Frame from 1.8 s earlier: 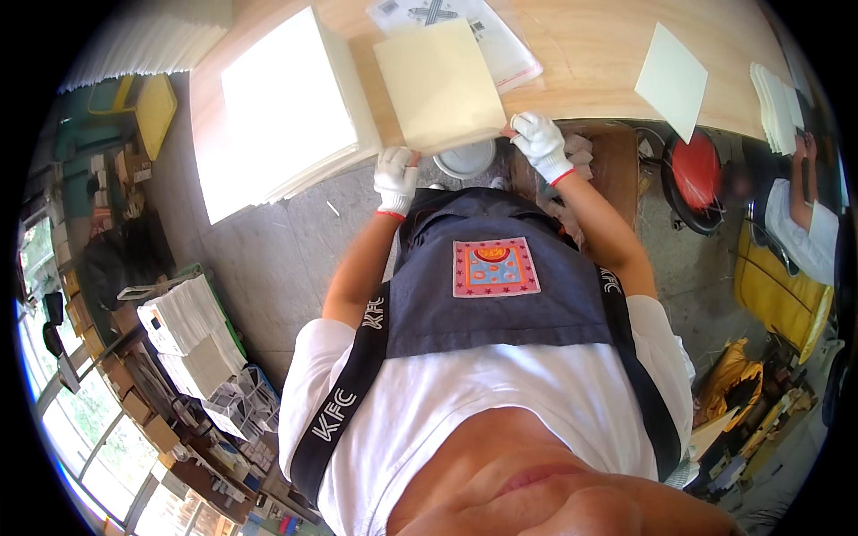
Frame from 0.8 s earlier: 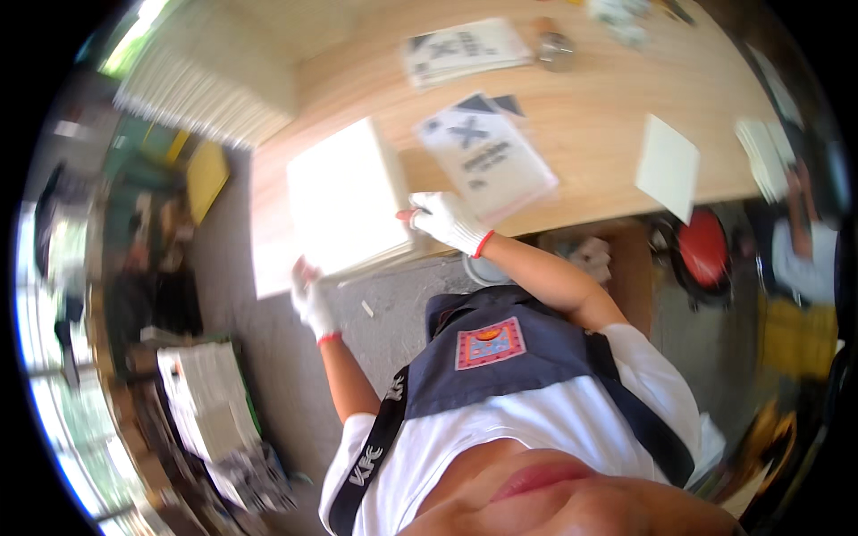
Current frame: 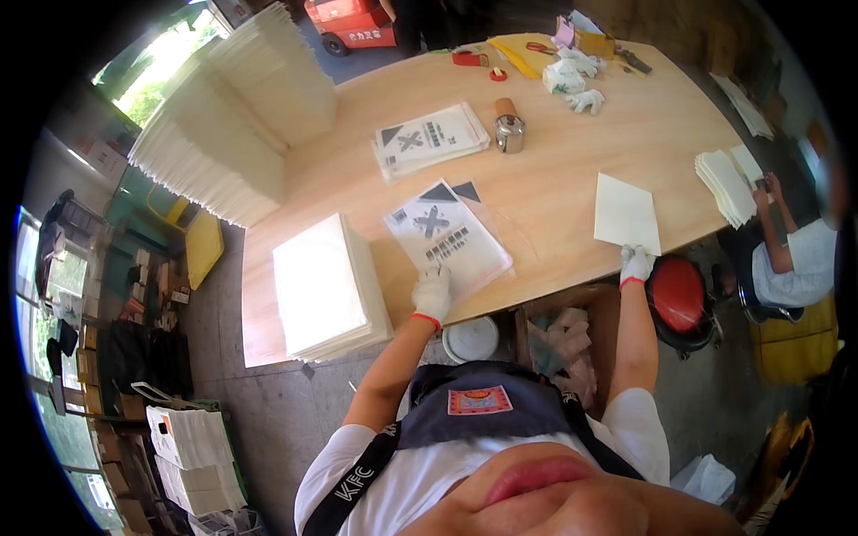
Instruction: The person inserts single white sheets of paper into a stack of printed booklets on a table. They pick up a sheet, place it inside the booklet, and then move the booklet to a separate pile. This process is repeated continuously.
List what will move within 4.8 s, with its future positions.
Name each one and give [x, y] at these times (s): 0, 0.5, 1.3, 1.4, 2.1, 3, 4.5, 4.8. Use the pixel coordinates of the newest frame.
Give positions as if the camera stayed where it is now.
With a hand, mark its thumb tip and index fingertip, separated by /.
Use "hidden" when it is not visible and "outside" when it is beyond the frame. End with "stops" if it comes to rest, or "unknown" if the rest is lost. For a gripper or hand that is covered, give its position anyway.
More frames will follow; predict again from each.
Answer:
white paper sheet: [626, 213] [538, 299] [498, 300] [499, 297] [479, 287] [458, 267] [457, 272] [450, 273]
printed clear plastic sleeve: [446, 241] [442, 247] [436, 236] [436, 233] [468, 272] [457, 271] [456, 280] [449, 278]
left hand: [446, 293]/[444, 274] [430, 286]/[433, 277] [427, 291]/[432, 274] [430, 292]/[433, 273] [478, 336]/[482, 329] [434, 341]/[438, 344] [426, 352]/[423, 346] [432, 344]/[434, 337]
right hand: [638, 244]/[643, 242] [602, 296]/[592, 282] [547, 323]/[546, 310] [546, 322]/[545, 309] [514, 326]/[508, 320] [573, 296]/[574, 296] [601, 343]/[605, 340] [515, 327]/[504, 310]

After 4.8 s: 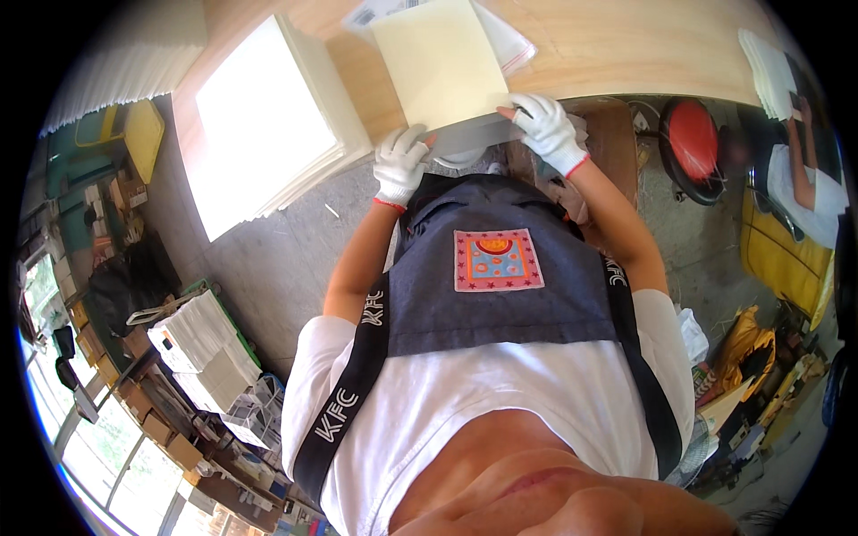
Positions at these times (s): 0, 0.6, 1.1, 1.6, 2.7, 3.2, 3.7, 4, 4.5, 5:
white paper sheet: [440, 64] [438, 85] [262, 109] stops
printed clear plastic sleeve: [441, 70] [438, 85] [262, 109] stops
fanned stack of white sheets: [768, 75] [768, 75] [768, 75] [768, 75] [640, 35] stops
white paper sheet: hidden hidden hidden hidden [646, 38] [638, 43] [647, 41] [658, 35] [533, 102] [515, 86]
printed clear plastic sleeve: [503, 38] [503, 38] [503, 38] [503, 38] [503, 38] [503, 38] [439, 32] [438, 34] [431, 33] [422, 25]
left hand: [420, 153]/[423, 145] [414, 145]/[406, 140] [247, 209]/[228, 189] [443, 167]/[446, 157] [639, 73]/[619, 61] [504, 110]/[501, 85] [449, 90]/[451, 75] [448, 89]/[445, 71] [427, 96]/[433, 83] [430, 91]/[433, 64]
right hand: [525, 132]/[512, 111] [516, 114]/[511, 121] [334, 117]/[347, 124] [733, 95]/[732, 96] [681, 51]/[685, 60] [698, 97]/[690, 110] [675, 87]/[671, 92] [683, 83]/[681, 75] [592, 139]/[582, 125] [565, 135]/[559, 122]

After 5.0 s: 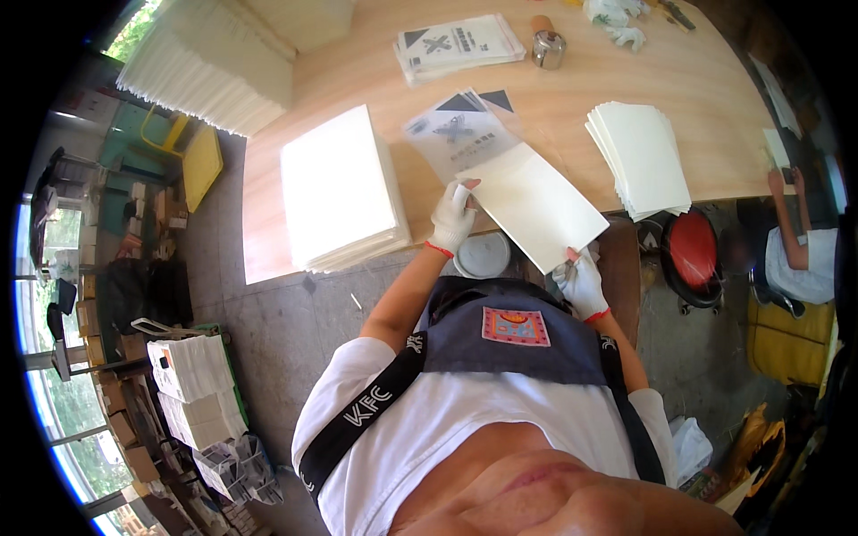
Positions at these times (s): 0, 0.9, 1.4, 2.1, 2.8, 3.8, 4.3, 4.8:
white paper sheet: [534, 205] [481, 172] [478, 174] [473, 176] [468, 193] [330, 193] stops
printed clear plastic sleeve: [466, 145] [478, 167] [479, 177] [474, 180] [468, 193] [330, 193] stops
white paper sheet: [645, 157] [645, 157] [645, 157] [645, 157] [645, 157] [645, 157] [645, 157] [647, 185]
left hand: [466, 203]/[470, 180] [491, 250]/[493, 247] [457, 248]/[462, 252] [461, 251]/[457, 248] [442, 239]/[439, 233] [306, 286]/[308, 275] [489, 200]/[489, 174] [465, 193]/[471, 177]
right hand: [570, 246]/[566, 236] [511, 226]/[501, 223] [467, 254]/[472, 247] [541, 240]/[530, 222] [521, 216]/[511, 226] [484, 183]/[480, 167] [650, 206]/[643, 213] [656, 230]/[660, 224]

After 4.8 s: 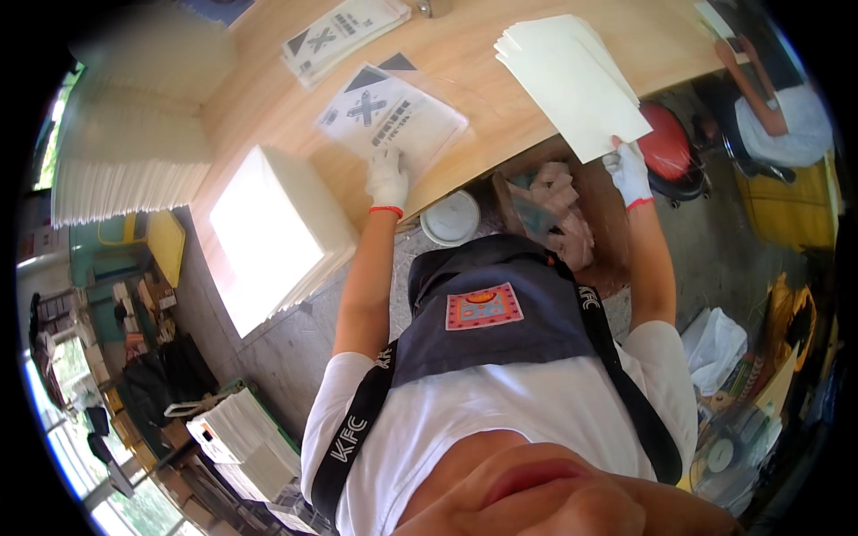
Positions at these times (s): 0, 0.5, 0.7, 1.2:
white paper sheet: [587, 96] [487, 177] [477, 160] [457, 158]
printed clear plastic sleeve: [393, 123] [389, 122] [380, 122] [375, 122]
left hand: [403, 171]/[403, 153] [393, 174]/[395, 160] [390, 175]/[393, 159] [405, 168]/[386, 161]
right hand: [614, 139]/[616, 131] [548, 172]/[539, 167] [537, 171]/[534, 168] [512, 181]/[509, 179]

